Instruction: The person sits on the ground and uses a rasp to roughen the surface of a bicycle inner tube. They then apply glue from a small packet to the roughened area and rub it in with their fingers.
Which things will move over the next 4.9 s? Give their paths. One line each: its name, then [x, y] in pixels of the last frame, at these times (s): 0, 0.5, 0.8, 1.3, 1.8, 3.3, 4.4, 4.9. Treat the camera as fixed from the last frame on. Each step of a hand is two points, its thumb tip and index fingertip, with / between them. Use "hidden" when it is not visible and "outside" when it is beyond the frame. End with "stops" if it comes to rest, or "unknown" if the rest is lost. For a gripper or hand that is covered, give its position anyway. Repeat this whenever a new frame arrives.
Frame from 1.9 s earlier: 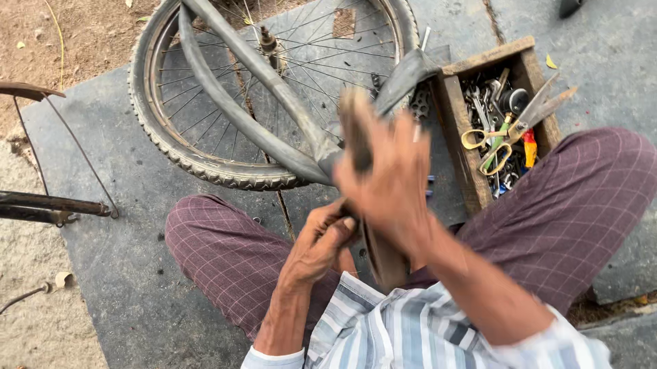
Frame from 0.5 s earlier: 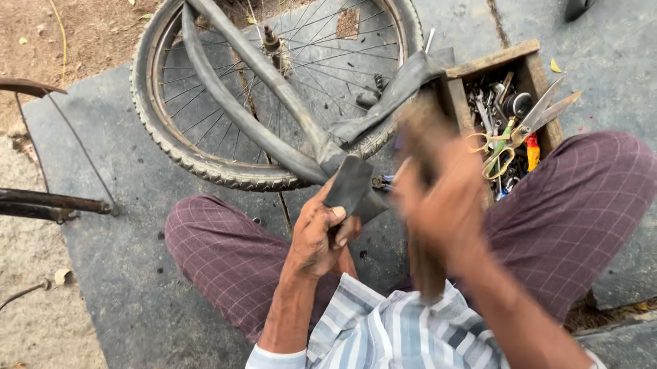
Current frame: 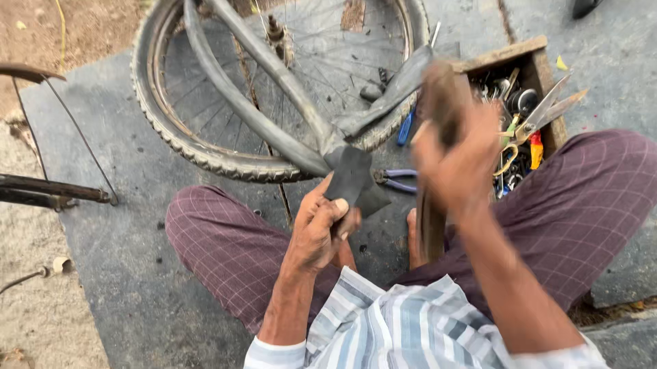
wooden rasp block: [437, 164] [451, 138] [372, 105] [374, 139] [373, 177] [374, 224] [377, 193] [402, 254]
black rubber patch: [349, 178] [347, 183] [347, 201] [353, 199] [347, 204] hidden [345, 199] [338, 181]
left hand: [342, 205]/[356, 168] [339, 210]/[352, 164] [354, 224]/[363, 174] [355, 230]/[373, 196] [351, 226]/[367, 210] [347, 219]/[357, 178] [357, 223]/[367, 205] [341, 212]/[350, 202]
right hand: [428, 133]/[438, 93] [444, 92]/[466, 57] [377, 71]/[394, 41] [378, 101]/[392, 59] [374, 145]/[383, 96] [369, 192]/[375, 137] [373, 192]/[365, 144] [397, 199]/[394, 145]

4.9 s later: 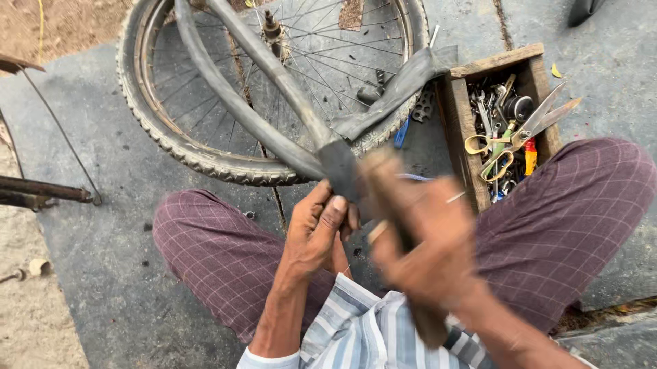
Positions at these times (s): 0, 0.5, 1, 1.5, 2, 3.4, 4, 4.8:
wooden rasp block: [404, 246] [401, 229] [411, 209] [423, 182] [435, 156] [444, 216] [384, 248] [403, 88]
black rubber patch: [341, 172] [347, 171] [347, 171] [345, 176] [354, 183] [355, 182] [343, 167] [349, 183]
left hand: [343, 204]/[351, 194] [344, 199]/[358, 189] [341, 200]/[356, 182] [336, 203]/[352, 180] [343, 209]/[351, 167] [346, 211]/[362, 183] [349, 200]/[365, 183] [344, 202]/[355, 168]
right hand: [401, 191]/[402, 136] [405, 182]/[413, 148] [409, 159]/[418, 114] [414, 145]/[426, 103] [425, 116]/[436, 75] [431, 177]/[423, 133] [380, 203]/[383, 152] [403, 34]/[428, 6]

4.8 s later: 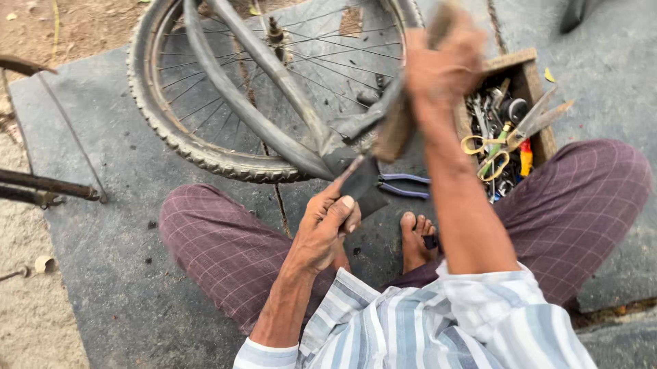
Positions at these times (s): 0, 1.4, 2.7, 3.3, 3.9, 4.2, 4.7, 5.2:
wooden rasp block: [416, 87] [388, 207] [438, 86] [453, 125] [432, 187] [414, 99] [399, 191] [384, 185]
black rubber patch: [358, 180] [352, 197] [356, 181] [353, 183] [355, 177] [366, 187] [363, 186] [365, 175]
left hand: [353, 200]/[364, 167] [363, 212]/[382, 199] [350, 211]/[365, 166] [350, 209]/[358, 156] [346, 206]/[361, 159] [368, 209]/[379, 170] [375, 212]/[387, 212] [366, 205]/[376, 206]
right hand: [417, 33]/[444, 6] [379, 179]/[391, 129] [451, 30]/[476, 7] [452, 71]/[466, 58] [428, 151]/[439, 115] [433, 32]/[444, 26] [398, 173]/[389, 124] [384, 161]/[396, 113]

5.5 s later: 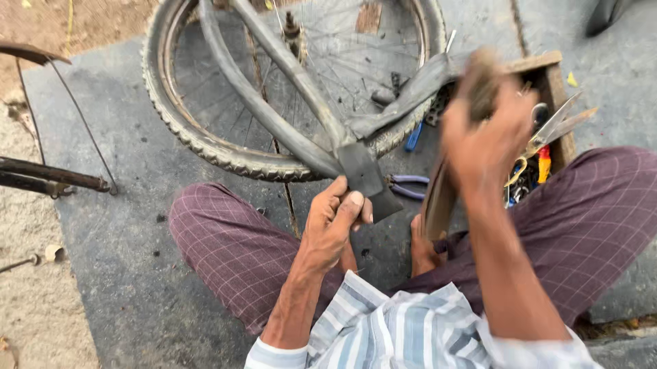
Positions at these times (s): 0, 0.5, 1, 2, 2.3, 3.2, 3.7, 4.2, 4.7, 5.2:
wooden rasp block: [457, 146] [458, 118] [452, 105] [427, 93] [411, 173] [377, 173] [518, 137] [462, 103] [451, 97] [451, 87]
black rubber patch: [360, 172] [356, 171] [358, 182] [350, 170] [362, 164] [360, 198] [361, 173] [357, 168] [354, 178] [352, 178]
left hand: [359, 191]/[366, 192] [353, 195]/[363, 177] [352, 206]/[365, 167] [355, 190]/[356, 157] [361, 185]/[355, 153] [351, 220]/[367, 217] [347, 195]/[367, 175] [352, 187]/[365, 162] [349, 199]/[357, 154] [346, 204]/[358, 160]
right hand: [449, 107]/[472, 80] [458, 73]/[479, 56] [454, 49]/[477, 33] [436, 19]/[453, 6] [403, 146]/[415, 93] [391, 189]/[349, 158] [507, 75]/[516, 62] [455, 50]/[484, 25] [453, 42]/[476, 20] [456, 23]/[476, 6]

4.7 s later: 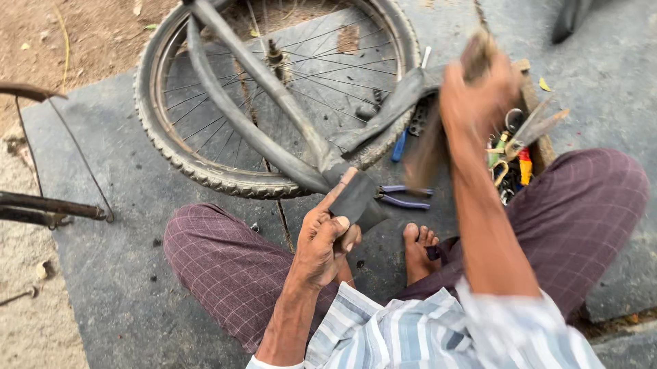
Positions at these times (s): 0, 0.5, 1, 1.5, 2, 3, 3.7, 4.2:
wooden rasp block: [443, 115] [442, 105] [436, 94] [421, 92] [408, 93] [393, 104] [441, 177] [438, 154]
black rubber patch: [352, 198] [350, 198] [342, 189] [340, 188] [347, 197] [352, 207] [346, 197] [346, 197]
left hand: [347, 219]/[354, 173] [344, 224]/[355, 179] [343, 217]/[354, 190] [341, 217]/[355, 200] [343, 224]/[361, 191] [349, 235]/[365, 197] [338, 219]/[354, 203] [338, 221]/[355, 201]
right hand: [442, 63]/[463, 41] [444, 46]/[462, 29] [441, 36]/[467, 15] [437, 33]/[465, 3] [435, 35]/[450, 22] [417, 51]/[434, 27] [438, 129]/[452, 99] [440, 108]/[459, 73]

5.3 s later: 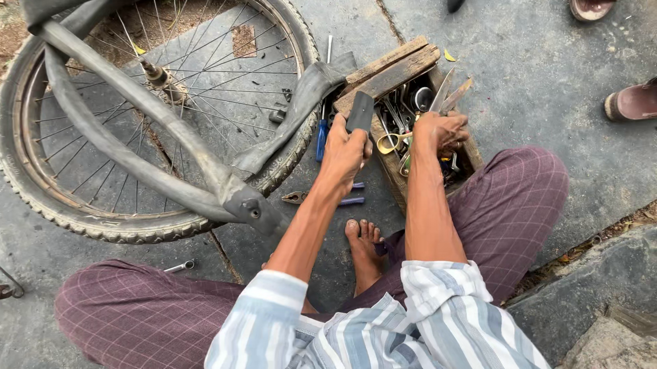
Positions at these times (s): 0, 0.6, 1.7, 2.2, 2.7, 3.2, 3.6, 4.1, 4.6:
black rubber patch: [360, 113] [369, 96] hidden hidden hidden [359, 109] [359, 109] hidden hidden
red and yellow glue tube: hidden [448, 139] [371, 146] [359, 163] [375, 153] [482, 53] [448, 65] [362, 111] [252, 189]
grey bicycle inner tube: [162, 115] [162, 115] [162, 115] [162, 115] [162, 115] [162, 115] [162, 115] [143, 201] [174, 195]
small black glue cap: hidden hidden hidden [332, 182] [340, 170] [357, 144] [377, 172] hidden hidden
left hand: [363, 134]/[359, 115] [376, 101]/[357, 97] [336, 170]/[317, 148] [318, 174]/[297, 154] [326, 165]/[322, 148] [350, 140]/[362, 138] [379, 186]/[380, 163] [308, 253]/[304, 237] [309, 237]/[278, 229]
right hand: [436, 116]/[450, 115] [432, 136]/[459, 143] [401, 114]/[399, 97] [381, 114]/[376, 102] [395, 126]/[391, 114] [489, 59]/[488, 40] [493, 36]/[484, 5] [402, 64]/[379, 53] [282, 132]/[272, 122]

